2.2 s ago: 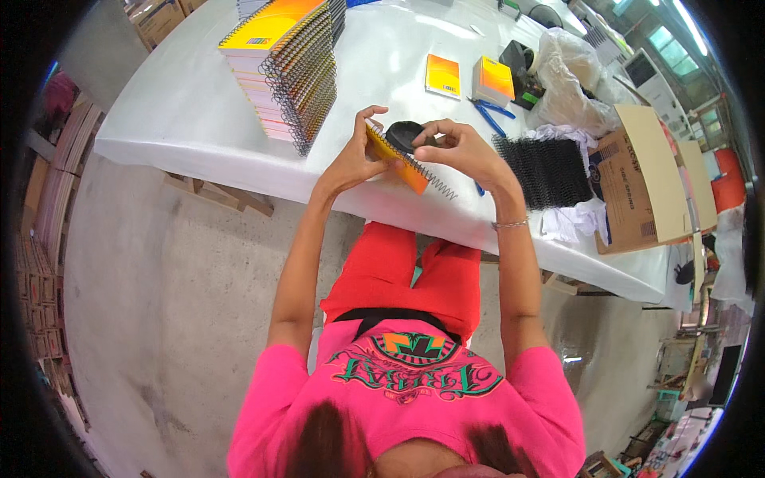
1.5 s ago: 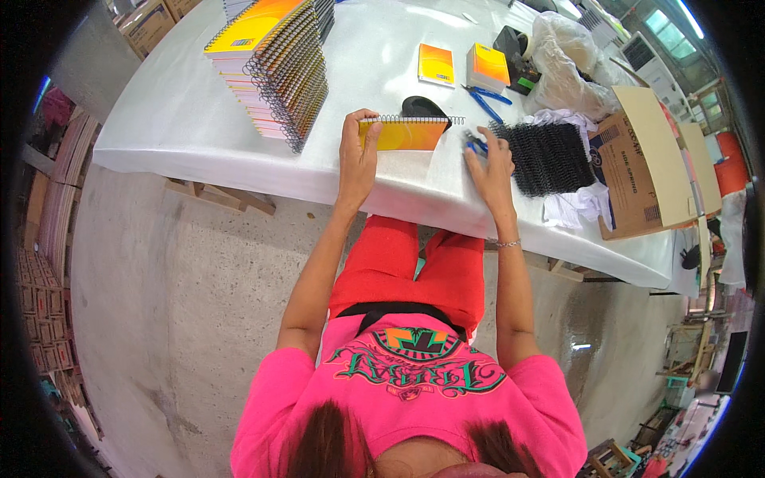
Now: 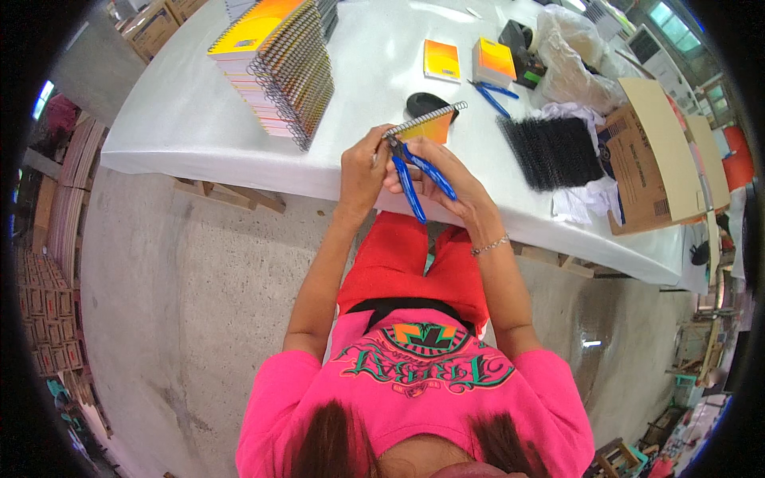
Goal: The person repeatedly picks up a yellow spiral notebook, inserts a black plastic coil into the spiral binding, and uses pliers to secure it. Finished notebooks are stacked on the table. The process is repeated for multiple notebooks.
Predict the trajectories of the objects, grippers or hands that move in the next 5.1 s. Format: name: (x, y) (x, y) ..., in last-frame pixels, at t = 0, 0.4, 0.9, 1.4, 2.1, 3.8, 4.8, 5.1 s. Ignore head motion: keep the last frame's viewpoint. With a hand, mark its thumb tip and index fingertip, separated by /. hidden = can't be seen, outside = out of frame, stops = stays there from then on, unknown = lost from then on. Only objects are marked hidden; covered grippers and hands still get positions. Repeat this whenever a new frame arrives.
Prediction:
yellow-orange notebook: (421, 129) (354, 42) outside (270, 27) (267, 22) (259, 24) stops
yellow-orange notebook: (497, 57) (497, 57) (497, 57) (497, 57) (497, 57) (440, 141) (412, 150) (410, 151)
blue-handled pliers: (415, 173) (493, 134) (487, 132) (487, 132) (488, 134) (493, 145) stops
black spiral coil: (426, 118) (340, 13) hidden hidden hidden hidden hidden hidden
left hand: (390, 141)/(392, 128) (306, 53)/(296, 32) outside outside/(322, 5) outside (429, 138)/(457, 105) (457, 166)/(432, 137) (458, 162)/(430, 140)
right hand: (414, 148)/(399, 153) (484, 136)/(489, 125) (482, 137)/(486, 127) (482, 138)/(485, 128) (481, 137)/(485, 127) (482, 142)/(480, 128) (566, 177)/(576, 171) (565, 177)/(575, 172)

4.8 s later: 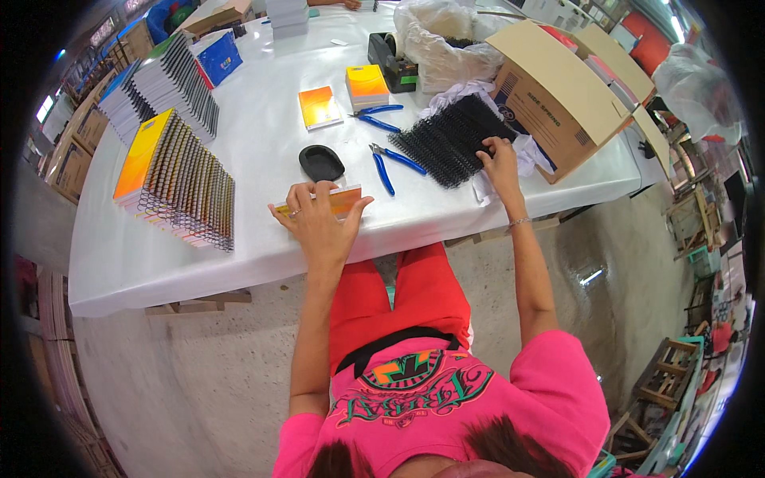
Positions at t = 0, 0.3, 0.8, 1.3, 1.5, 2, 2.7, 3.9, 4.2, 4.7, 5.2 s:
black rubber pad: (320, 163) (320, 163) (320, 163) (320, 163) (320, 163) (320, 163) (320, 163) (320, 163) (318, 163) (343, 195) (348, 167)
black spiral coil: hidden hidden hidden (495, 136) (485, 136) (401, 162) (380, 188) (385, 192) (369, 209) (372, 209) (356, 199)
left hand: (364, 202)/(330, 188) (364, 198)/(330, 191) (362, 196)/(330, 192) (362, 197)/(333, 190) (362, 197)/(334, 190) (363, 197)/(336, 189) (363, 195)/(336, 188) (328, 201)/(299, 189) (324, 205)/(283, 184) (330, 207)/(286, 186) (325, 205)/(278, 179)
right hand: (478, 155)/(485, 143) (477, 154)/(485, 144) (481, 148)/(487, 143) (487, 132)/(489, 130) (487, 129)/(484, 123) (392, 167)/(390, 162) (372, 186)/(370, 185) (349, 173)/(339, 162) (338, 185)/(334, 164) (365, 180)/(340, 179) (348, 180)/(356, 167)

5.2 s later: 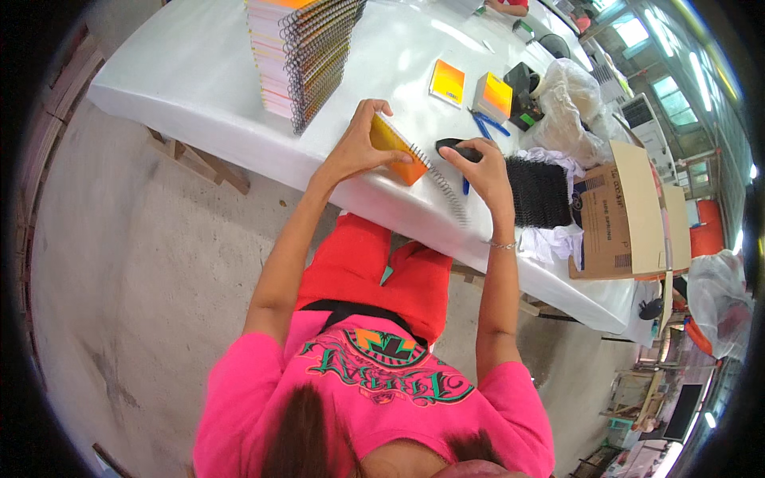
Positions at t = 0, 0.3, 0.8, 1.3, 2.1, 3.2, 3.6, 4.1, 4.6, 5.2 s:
yellow-orange notebook: (397, 151) (396, 150) (396, 149) (394, 160) (407, 149) (421, 147) (421, 147) (418, 144) outside outside
black rubber pad: (455, 149) (445, 145) (433, 134) (408, 140) (427, 123) (488, 156) stops
blue-handled pliers: (466, 184) (466, 184) (466, 184) (466, 184) (466, 184) (392, 170) (392, 172) (423, 185) (463, 171) (468, 183)
black spiral coil: (438, 178) (432, 175) (428, 168) (423, 177) (418, 142) (429, 137) (428, 135) (426, 127) outside hidden
left hand: (409, 163)/(387, 111) (410, 164)/(383, 98) (407, 164)/(388, 99) (404, 167)/(391, 104) (409, 151)/(391, 107) (386, 140)/(393, 132) (384, 144)/(392, 133) (391, 135)/(392, 124) outside outside
right hand: (445, 158)/(454, 154) (448, 151)/(443, 158) (429, 145)/(439, 142) (422, 144)/(423, 145) (431, 123)/(447, 113) (383, 189)/(402, 155) (384, 190)/(400, 158) (432, 173)/(417, 160) (457, 175)/(468, 163) (516, 132)/(513, 132)

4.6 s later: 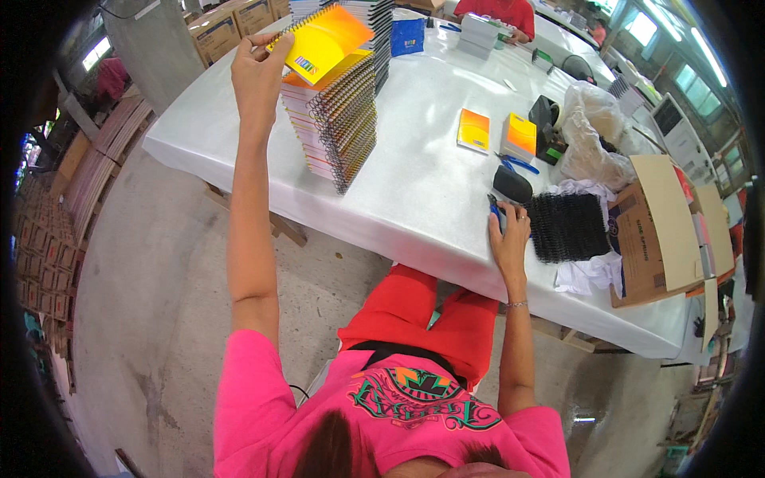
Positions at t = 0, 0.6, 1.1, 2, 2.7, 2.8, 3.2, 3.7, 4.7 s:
yellow-orange notebook: (323, 43) (322, 66) (313, 64) stops
yellow-orange notebook: (521, 133) (521, 133) (525, 133) (439, 201) stops
blue-handled pliers: (497, 213) (504, 228) stops
black spiral coil: hidden hidden hidden hidden (600, 230) (594, 220) (499, 218) (490, 213) (487, 209)
left hand: (290, 35)/(279, 34) (289, 64)/(283, 68) (312, 124)/(301, 116) (425, 198)/(446, 188) (452, 217)/(444, 193) (461, 221)/(444, 192) (471, 216)/(445, 190) (469, 214)/(447, 191) (455, 197)/(436, 169)
right hand: (492, 218)/(501, 204) (541, 167)/(540, 167) (530, 145)/(538, 151) (576, 233)/(584, 229) (599, 227)/(600, 228) (599, 218)/(599, 214) (491, 213)/(497, 207) (482, 210)/(487, 201) (472, 202)/(472, 199)

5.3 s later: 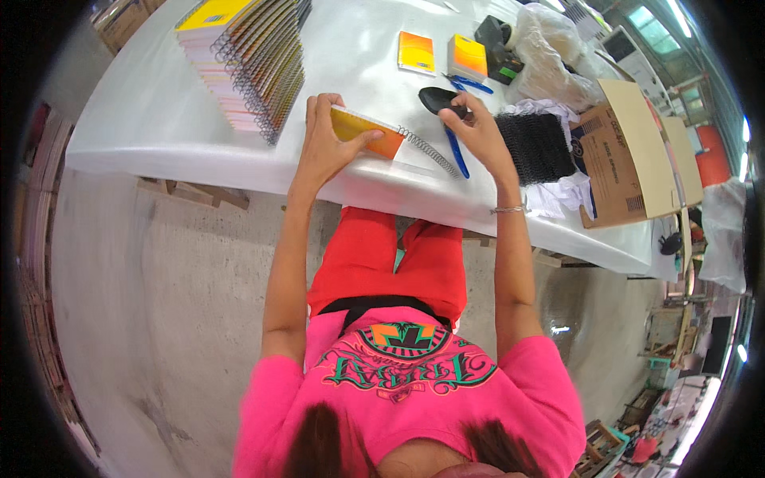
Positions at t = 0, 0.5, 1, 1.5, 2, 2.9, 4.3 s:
yellow-orange notebook: (366, 133) (368, 133) (370, 134) (372, 138) (369, 137) (373, 135) (394, 121)
black rubber pad: (440, 102) (411, 127) (413, 131) (408, 123) (403, 102) (388, 92) (406, 101)
blue-handled pliers: (457, 149) (457, 149) (457, 149) (457, 149) (457, 149) (457, 149) (372, 152)
black spiral coil: (428, 149) (428, 164) (431, 162) (415, 156) (401, 143) (383, 128) (395, 108)
left hand: (380, 135)/(344, 102) (382, 139)/(347, 101) (388, 143)/(348, 89) (388, 147)/(345, 84) (385, 146)/(344, 82) (382, 141)/(349, 88) (354, 131)/(361, 115)
right hand: (444, 113)/(453, 107) (422, 135)/(430, 139) (431, 124)/(430, 135) (412, 123)/(416, 128) (399, 113)/(413, 117) (381, 107)/(397, 96) (365, 163)/(371, 139)

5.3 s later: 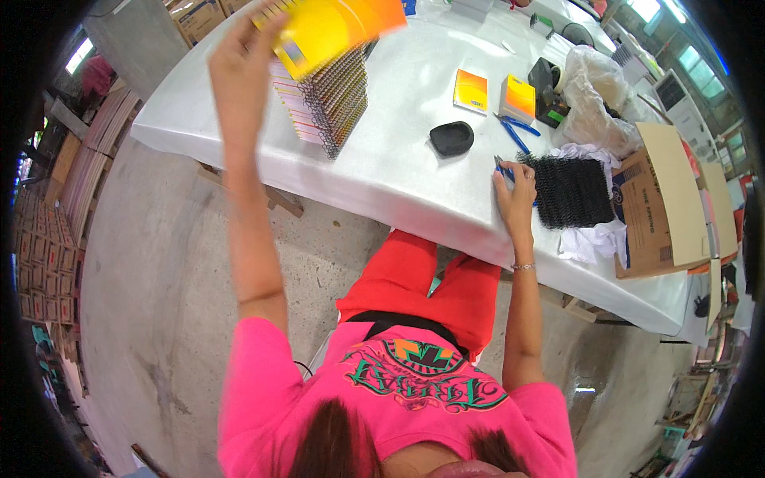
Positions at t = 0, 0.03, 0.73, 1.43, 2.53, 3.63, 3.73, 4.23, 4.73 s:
yellow-orange notebook: (332, 26) (318, 17) (294, 22) (293, 33) (293, 27) stops
yellow-orange notebook: (520, 96) (520, 96) (520, 96) (520, 96) (437, 153) (402, 163) stops
black spiral coil: hidden hidden hidden hidden hidden (538, 143) (554, 150) (473, 171) (483, 173)
left hand: (280, 17)/(281, 8) (259, 6)/outside outside/(365, 8) (344, 5)/(353, 14) (443, 141)/(453, 137) (447, 174)/(421, 150) (446, 173)/(420, 151) (445, 172)/(423, 152) (443, 168)/(425, 146)
right hand: (499, 174)/(506, 164) (495, 174)/(503, 164) (493, 176)/(500, 165) (523, 126)/(524, 123) (540, 160)/(541, 152) (570, 154)/(584, 141) (557, 144)/(571, 131) (460, 169)/(458, 159) (459, 161)/(460, 158)

